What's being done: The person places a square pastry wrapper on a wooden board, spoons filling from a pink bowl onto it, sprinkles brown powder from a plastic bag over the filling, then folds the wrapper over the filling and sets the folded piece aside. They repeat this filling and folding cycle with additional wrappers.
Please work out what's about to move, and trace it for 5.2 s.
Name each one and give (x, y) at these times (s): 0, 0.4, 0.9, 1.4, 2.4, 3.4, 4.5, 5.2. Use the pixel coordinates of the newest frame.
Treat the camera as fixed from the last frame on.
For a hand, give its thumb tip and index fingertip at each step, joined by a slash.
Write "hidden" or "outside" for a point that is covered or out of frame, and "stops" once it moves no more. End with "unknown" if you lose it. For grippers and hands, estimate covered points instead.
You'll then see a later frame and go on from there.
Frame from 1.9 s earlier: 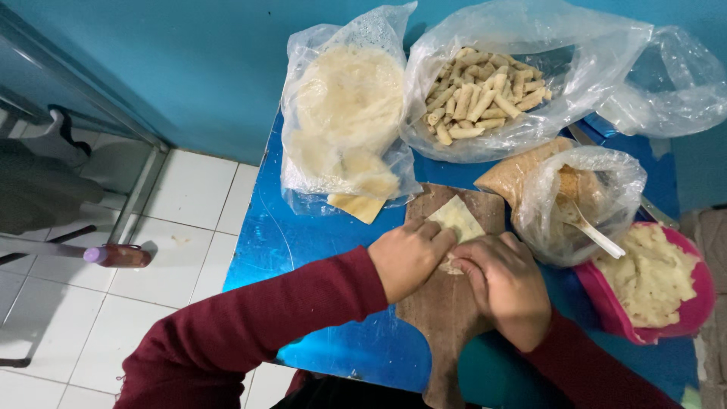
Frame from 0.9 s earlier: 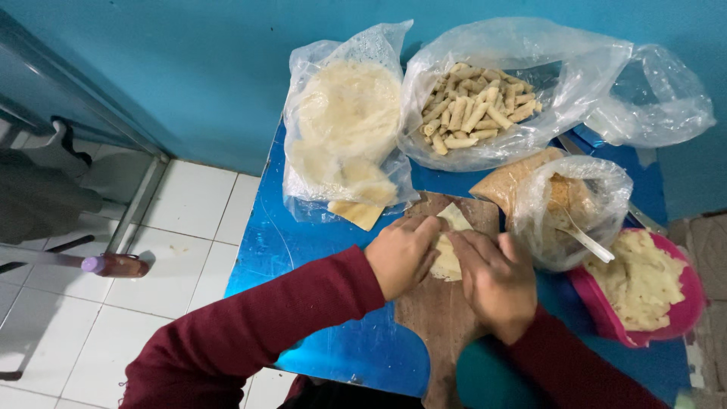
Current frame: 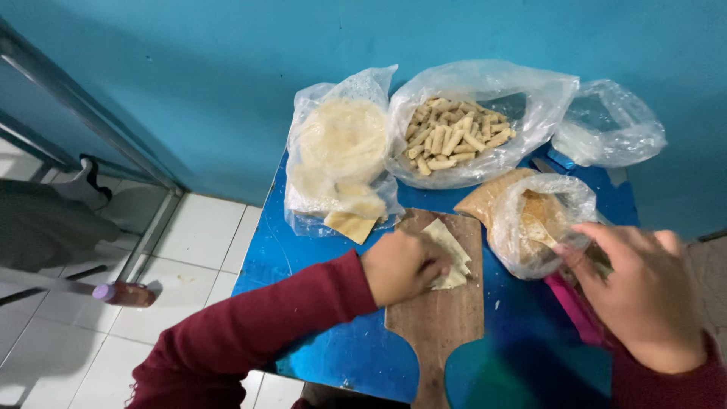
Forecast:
white plastic spoon: (549, 239) (559, 233) (552, 221) (570, 216) (559, 226) (463, 261) (455, 259) (456, 257)
pale pastry wrapper: (441, 264) (463, 128) hidden hidden hidden hidden hidden hidden
left hand: (442, 269)/(445, 268) (457, 162)/(467, 125) (419, 254)/(428, 236) (416, 254)/(422, 237) (409, 261)/(403, 253) (408, 266)/(404, 257) (414, 265)/(418, 252) (414, 260)/(418, 248)
right hand: (562, 252)/(583, 229) (555, 241)/(566, 224) (574, 215)/(561, 212) (606, 209)/(591, 208) (608, 217)/(588, 218) (491, 257)/(481, 255) (485, 258)/(476, 255) (484, 259)/(476, 254)

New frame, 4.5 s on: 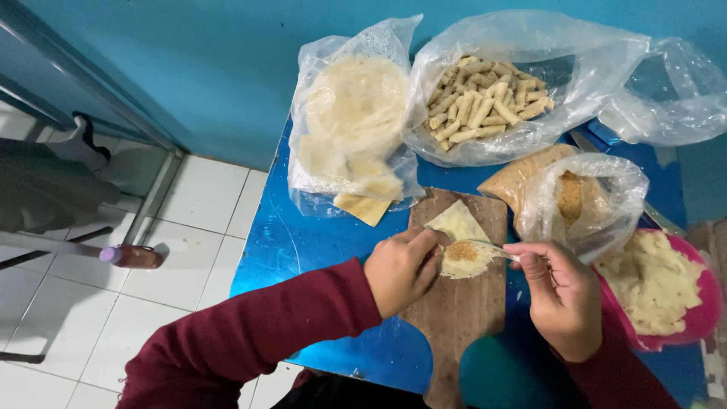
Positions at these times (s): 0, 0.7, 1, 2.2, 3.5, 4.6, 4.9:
white plastic spoon: (486, 251) (488, 250) (486, 250) (550, 237) (596, 226) stops
left hand: (438, 257)/(444, 243) (438, 253)/(444, 238) (439, 254)/(447, 240) (441, 264)/(444, 232) (449, 259)/(468, 233) (449, 280)/(452, 253) (455, 253)/(450, 248)
right hand: (523, 253)/(511, 248) (523, 255)/(512, 247) (522, 254)/(513, 248) (608, 248)/(596, 239) (479, 270)/(493, 266) (470, 263)/(471, 258) (469, 267)/(471, 258)

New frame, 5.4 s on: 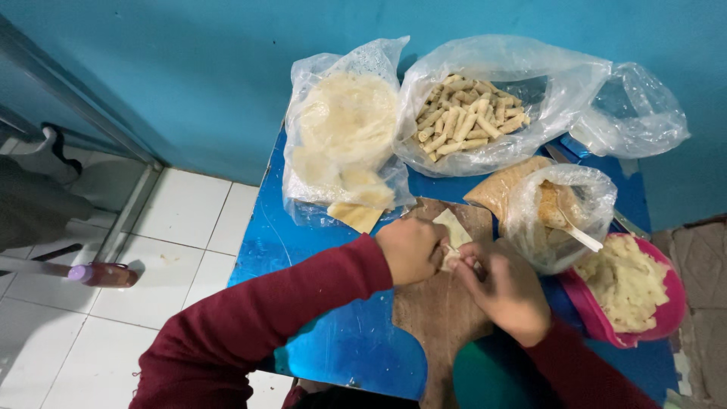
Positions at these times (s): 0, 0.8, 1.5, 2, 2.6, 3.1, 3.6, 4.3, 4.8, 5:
pale pastry wrapper: (453, 242) (450, 234) (449, 231) (447, 227) (442, 220) (458, 250) (465, 269) (459, 264) stops
left hand: (440, 253)/(439, 248) (442, 256)/(443, 243) (436, 248)/(439, 238) (432, 242)/(438, 230) (434, 241)/(440, 208) (446, 256)/(455, 243) (454, 283)/(468, 259) (455, 284)/(463, 261) stops
right hand: (454, 265)/(464, 253) (453, 257)/(454, 249) (454, 248)/(454, 242) (452, 244)/(452, 235) (458, 240)/(446, 221) (467, 249)/(472, 217) (565, 308)/(580, 293) (490, 317)/(483, 279) (503, 309)/(469, 286) (509, 306)/(480, 277)

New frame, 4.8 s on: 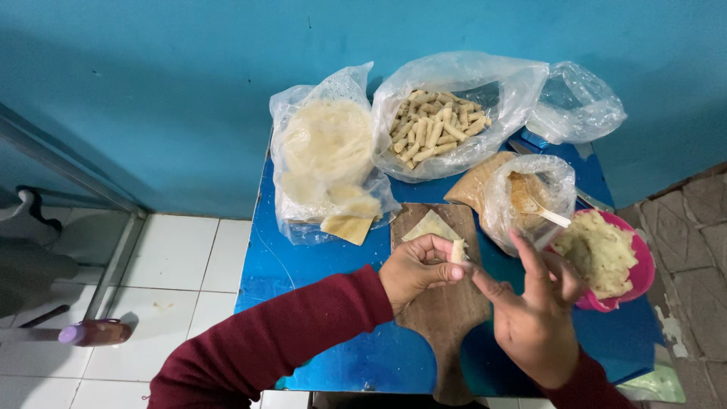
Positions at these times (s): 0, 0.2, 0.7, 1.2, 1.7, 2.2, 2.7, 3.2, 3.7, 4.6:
white plastic spoon: (546, 214) (546, 214) (546, 214) (546, 214) (546, 214) (546, 214) (554, 207) (552, 205) (549, 205) (520, 258)
pale pastry wrapper: (458, 252) (460, 253) (464, 256) (464, 256) (471, 263) (459, 123) hidden hidden hidden hidden
pale pastry wrapper: (431, 228) (431, 228) (431, 228) (431, 228) (431, 228) (431, 228) (431, 228) (486, 258) (467, 272) (449, 267)
pale pastry wrapper: hidden hidden hidden hidden hidden (454, 261) (454, 261) (472, 262) (464, 289) (461, 292)
left hand: (457, 270)/(457, 256) (458, 271)/(460, 254) (456, 271)/(465, 258) (458, 270)/(464, 257) (465, 279)/(466, 257) (470, 153)/(462, 129) (431, 250)/(417, 239) (449, 231)/(447, 219) (440, 268)/(439, 236) (432, 290)/(424, 246)
right hand: (504, 287)/(471, 271) (509, 284)/(479, 260) (508, 281)/(480, 260) (505, 289)/(478, 263) (535, 284)/(523, 266) (572, 245)/(598, 217) (566, 209)/(566, 197) (579, 202)/(560, 199) (572, 200)/(557, 198) (568, 251)/(544, 251)

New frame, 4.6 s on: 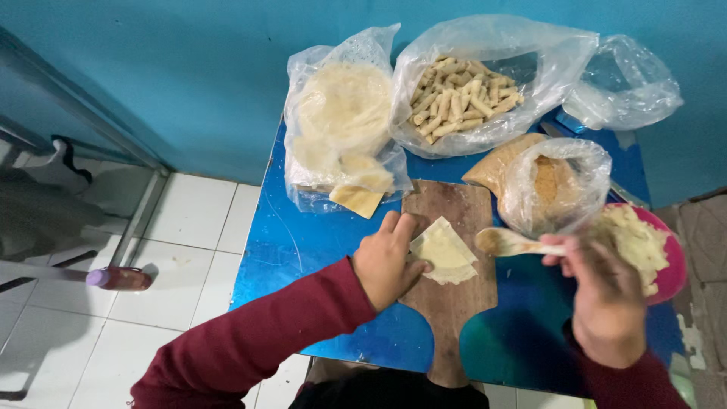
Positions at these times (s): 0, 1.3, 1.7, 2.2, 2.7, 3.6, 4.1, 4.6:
white plastic spoon: (525, 245) (466, 276) (561, 200) (553, 211) stops
left hand: (428, 269)/(424, 224) (417, 262)/(419, 239) (432, 263)/(436, 246) (436, 256)/(439, 244) (438, 259)/(443, 243) (435, 260)/(445, 243) (437, 288)/(438, 254) (441, 249)/(438, 241)
right hand: (576, 242)/(551, 241) (492, 317)/(477, 301) (571, 227)/(572, 211) (464, 269)/(482, 267) (466, 256)/(459, 254) (453, 264)/(447, 251) (457, 271)/(453, 257) (452, 257)/(456, 250)

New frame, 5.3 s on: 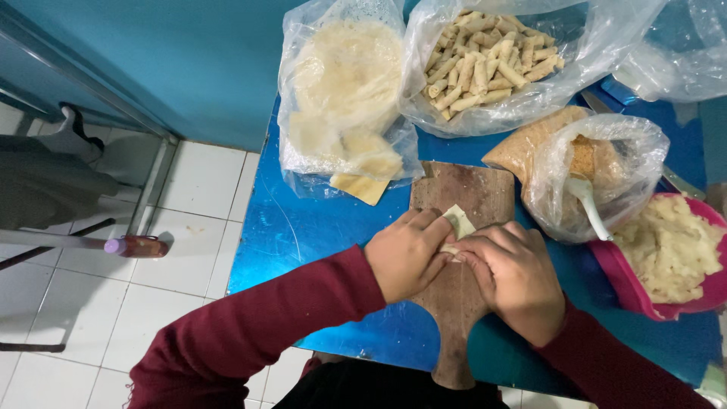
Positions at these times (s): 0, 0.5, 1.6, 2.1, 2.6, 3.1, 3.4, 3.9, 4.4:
white plastic spoon: (590, 204) (590, 204) (590, 204) (590, 204) (590, 204) (590, 204) (590, 204) (587, 202) (593, 173)
pale pastry wrapper: (456, 233) (453, 234) (456, 230) (455, 226) (466, 205) (475, 251) (508, 60) hidden hidden
left hand: (449, 259)/(448, 238) (436, 259)/(444, 236) (446, 245)/(446, 237) (442, 239)/(444, 229) (443, 245)/(448, 211) (461, 261)/(469, 247) (487, 114)/(522, 46) (428, 245)/(432, 224) (427, 242)/(428, 217)
right hand: (463, 258)/(459, 244) (461, 255)/(460, 247) (468, 246)/(462, 237) (470, 245)/(459, 229) (486, 219)/(471, 191) (528, 277)/(536, 236) (579, 259)/(606, 222) (584, 215)/(578, 201) (610, 167)/(605, 167)

